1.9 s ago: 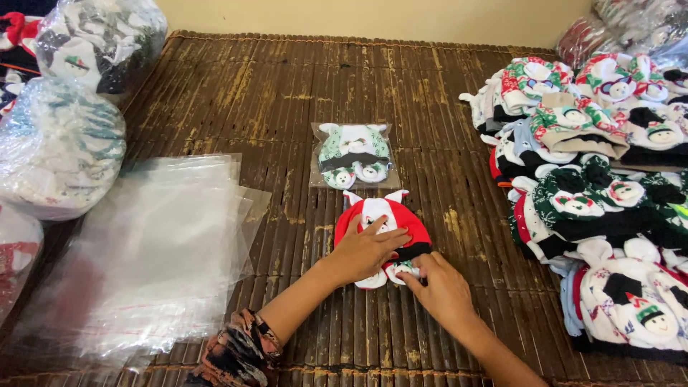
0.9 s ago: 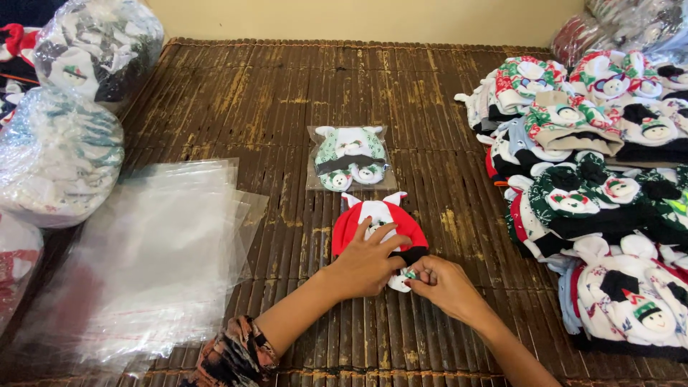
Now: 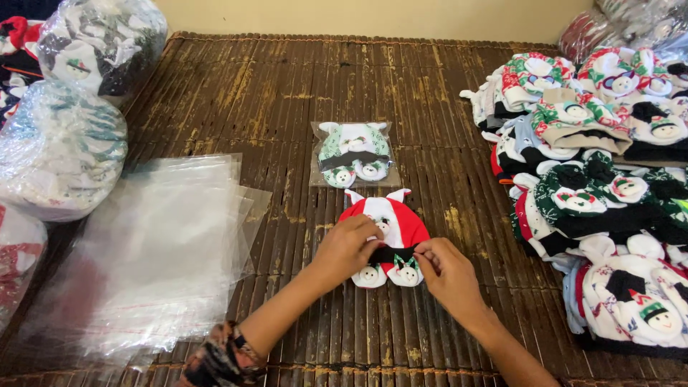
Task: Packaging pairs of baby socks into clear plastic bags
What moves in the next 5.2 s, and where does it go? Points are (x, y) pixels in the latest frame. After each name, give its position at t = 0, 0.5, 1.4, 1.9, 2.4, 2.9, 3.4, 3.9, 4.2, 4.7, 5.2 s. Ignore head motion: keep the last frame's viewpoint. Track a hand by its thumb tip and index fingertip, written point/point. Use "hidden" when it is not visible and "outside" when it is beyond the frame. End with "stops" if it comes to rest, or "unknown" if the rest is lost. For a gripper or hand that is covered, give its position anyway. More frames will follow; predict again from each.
red and white baby hat: (383, 226) (381, 223) (375, 225) (375, 224) (375, 224) (376, 223) (376, 223) (376, 223) (376, 223) (371, 230) (431, 280)
red baby sock with snowman face: (405, 273) (405, 273) (405, 273) (405, 273) (405, 273) (405, 273) (405, 273) (405, 273) (405, 273) (395, 277) (482, 323)
red baby sock with snowman face: (369, 276) (366, 274) (364, 274) (364, 274) (364, 274) (364, 274) (364, 274) (364, 274) (364, 274) (353, 278) (438, 341)
clear plastic bag: hidden hidden hidden hidden hidden (167, 247) (188, 242) (318, 182) (341, 205) (334, 188) (341, 212)
left hand: (375, 243)/(376, 239) (350, 262)/(360, 252) (350, 254)/(362, 249) (364, 255)/(367, 252) (359, 253)/(372, 248) (206, 249)/(202, 225) (240, 202)/(235, 199) (380, 264)/(366, 215) (350, 241)/(351, 241) (328, 205)/(329, 201) (366, 258)/(376, 246)
right hand: (418, 260)/(417, 253) (377, 266)/(377, 254) (413, 240)/(408, 234) (414, 258)/(416, 257) (406, 249)/(400, 241) (444, 255)/(438, 243) (400, 248)/(392, 245) (380, 228)/(379, 235) (413, 226)/(406, 231) (383, 239)/(396, 230) (460, 282)/(453, 252)

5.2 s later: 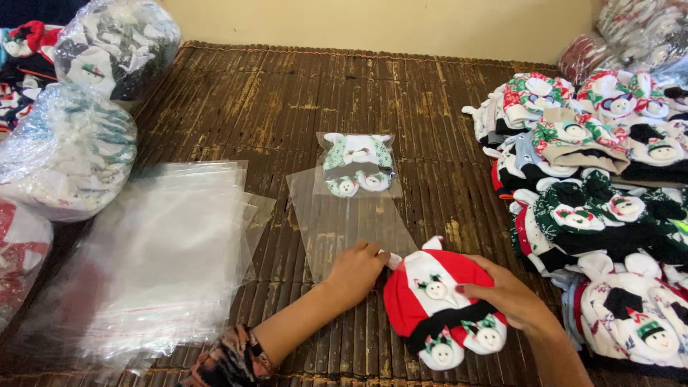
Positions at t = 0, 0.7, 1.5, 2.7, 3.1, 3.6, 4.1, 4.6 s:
red and white baby hat: (435, 289) (399, 281) (375, 289) (387, 293) (381, 297) (383, 300) (388, 299) (402, 292)
red baby sock with snowman face: (485, 334) (436, 321) hidden hidden (427, 339) (429, 335) (432, 332) (434, 329)
red baby sock with snowman face: (441, 350) (400, 335) (397, 341) (401, 351) stops
clear plastic bag: (346, 220) (340, 214) (339, 214) (334, 220) (327, 218) (342, 210) (344, 219) (350, 219)
left hand: (370, 267)/(380, 255) (369, 262)/(376, 253) (373, 232)/(385, 211) (367, 251)/(372, 253) (372, 240)/(374, 241) (379, 256)/(389, 234) (393, 250)/(395, 234) (391, 286)/(393, 249)
right hand: (463, 292)/(456, 263) (419, 284)/(416, 256) (385, 291)/(376, 264) (382, 297)/(375, 268) (372, 291)/(371, 272) (372, 290)/(370, 269) (369, 291)/(376, 265) (421, 295)/(434, 281)

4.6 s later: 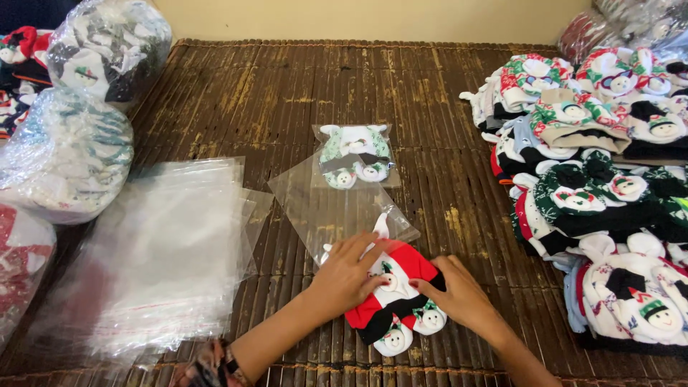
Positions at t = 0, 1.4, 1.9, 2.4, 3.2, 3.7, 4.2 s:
red and white baby hat: (392, 283) (380, 261) (371, 236) (382, 259) (383, 246) (385, 249) (381, 240)
red baby sock with snowman face: (429, 318) (410, 301) (394, 280) (406, 308) (403, 291) (406, 295) hidden
red baby sock with snowman face: (392, 338) (373, 312) (358, 286) (369, 314) (368, 292) (376, 300) hidden
clear plastic bag: (340, 213) (367, 221) (368, 215) (380, 231) (380, 226) (376, 243) (377, 239)
left hand: (384, 278)/(385, 241) (362, 324)/(359, 266) (352, 307)/(343, 253) (353, 304)/(347, 272) (352, 290)/(351, 257) (371, 302)/(378, 271) (386, 300)/(402, 277)
right hand: (416, 285)/(429, 271) (429, 319)/(426, 235) (412, 287)/(411, 236) (426, 300)/(424, 266) (426, 298)/(410, 254) (437, 296)/(427, 275) (382, 318)/(382, 282)

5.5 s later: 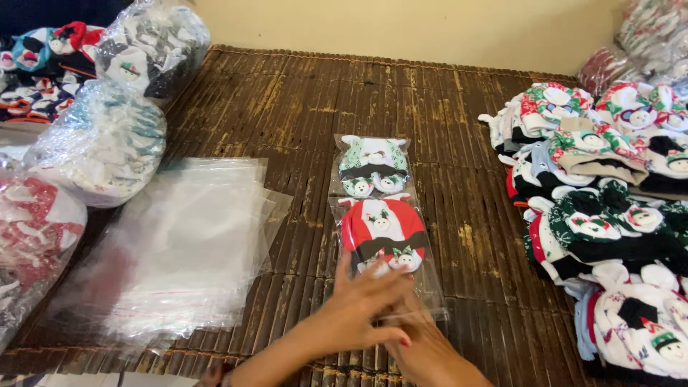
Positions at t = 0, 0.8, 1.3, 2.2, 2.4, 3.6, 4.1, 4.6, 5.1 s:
red and white baby hat: (382, 226) (383, 224) (383, 224) (383, 226) (385, 226) (373, 136) stops
red baby sock with snowman face: (404, 259) (404, 264) (404, 261) (401, 265) (404, 267) (385, 165) stops
red baby sock with snowman face: (373, 264) (371, 267) (372, 266) (367, 264) (368, 266) (357, 164) stops
clear plastic bag: (385, 256) (388, 262) (388, 261) (381, 240) (383, 240) (372, 148) stops
white baby hat with black brim: (645, 322) (645, 322) (645, 322) (645, 322) (645, 322) (645, 322) (645, 322) (662, 299) (488, 238)
left hand: (406, 341)/(415, 282) (338, 277)/(332, 254) (343, 284)/(341, 283) (335, 253)/(325, 241) (344, 258)/(340, 237) (334, 168)/(329, 155) (340, 185)/(329, 159) (340, 227)/(341, 202) (380, 232)/(403, 254)
right hand: (385, 358)/(370, 338) (443, 273)/(441, 277) (437, 268)/(437, 276) (433, 261)/(432, 255) (434, 266)/(435, 248) (417, 190)/(419, 173) (603, 371)/(596, 300) outside/(679, 294) (491, 265)/(505, 240)

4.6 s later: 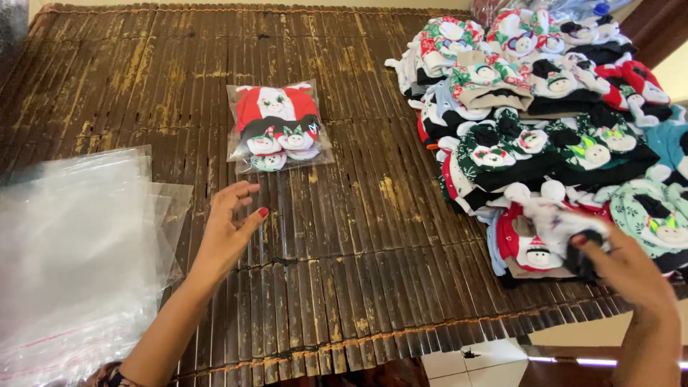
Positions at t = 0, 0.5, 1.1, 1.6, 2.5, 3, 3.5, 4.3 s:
white baby hat with black brim: (559, 226) (413, 204) (344, 242) (331, 234) (329, 235) (328, 237) (334, 230) (333, 225)
white baby sock with black cuff: hidden hidden (341, 256) (319, 236) (319, 236) (323, 218) (379, 210) (326, 271)
white baby sock with black cuff: hidden hidden (376, 256) (359, 241) (382, 214) (388, 215) stops
left hand: (262, 218)/(258, 190) (306, 217)/(336, 232) (325, 250)/(327, 220) (291, 231)/(283, 198) (289, 218)/(290, 203) (309, 230)/(304, 229) (320, 252)/(318, 251) (316, 252)/(318, 245)
right hand: (579, 246)/(571, 219) (419, 230)/(428, 204) (371, 229)/(371, 227) (364, 216)/(364, 210) (384, 217)/(380, 206) (343, 225)/(339, 212) (392, 198)/(389, 205) (323, 285)/(322, 257)

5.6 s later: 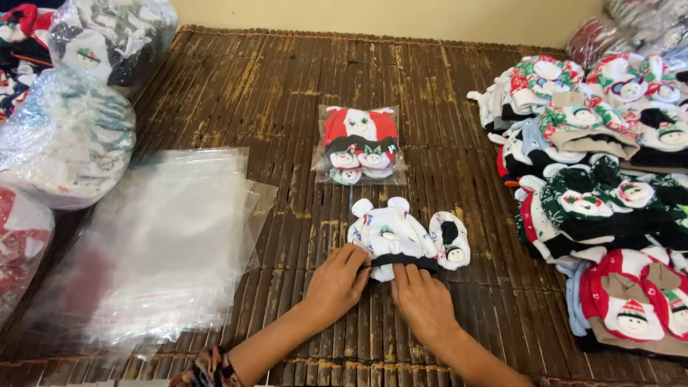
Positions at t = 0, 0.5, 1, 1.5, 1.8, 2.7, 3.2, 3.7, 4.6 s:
white baby sock with black cuff: (449, 240) (449, 240) (449, 240) (449, 240) (446, 236) (408, 278) (406, 284) (412, 283) (415, 278)
left hand: (365, 270)/(366, 263) (360, 274)/(363, 265) (361, 273)/(372, 258) (361, 280)/(372, 271) (379, 267)/(386, 262) (406, 252)/(407, 251) (406, 268)/(408, 263) (396, 274)/(402, 268) (375, 277)/(386, 260)
right hand: (401, 278)/(402, 265) (394, 302)/(399, 271) (379, 288)/(389, 270) (408, 271)/(401, 256) (461, 275)/(442, 243) (411, 301)/(399, 286) (425, 310)/(407, 279) (420, 286)/(427, 284) (416, 291)/(426, 279)

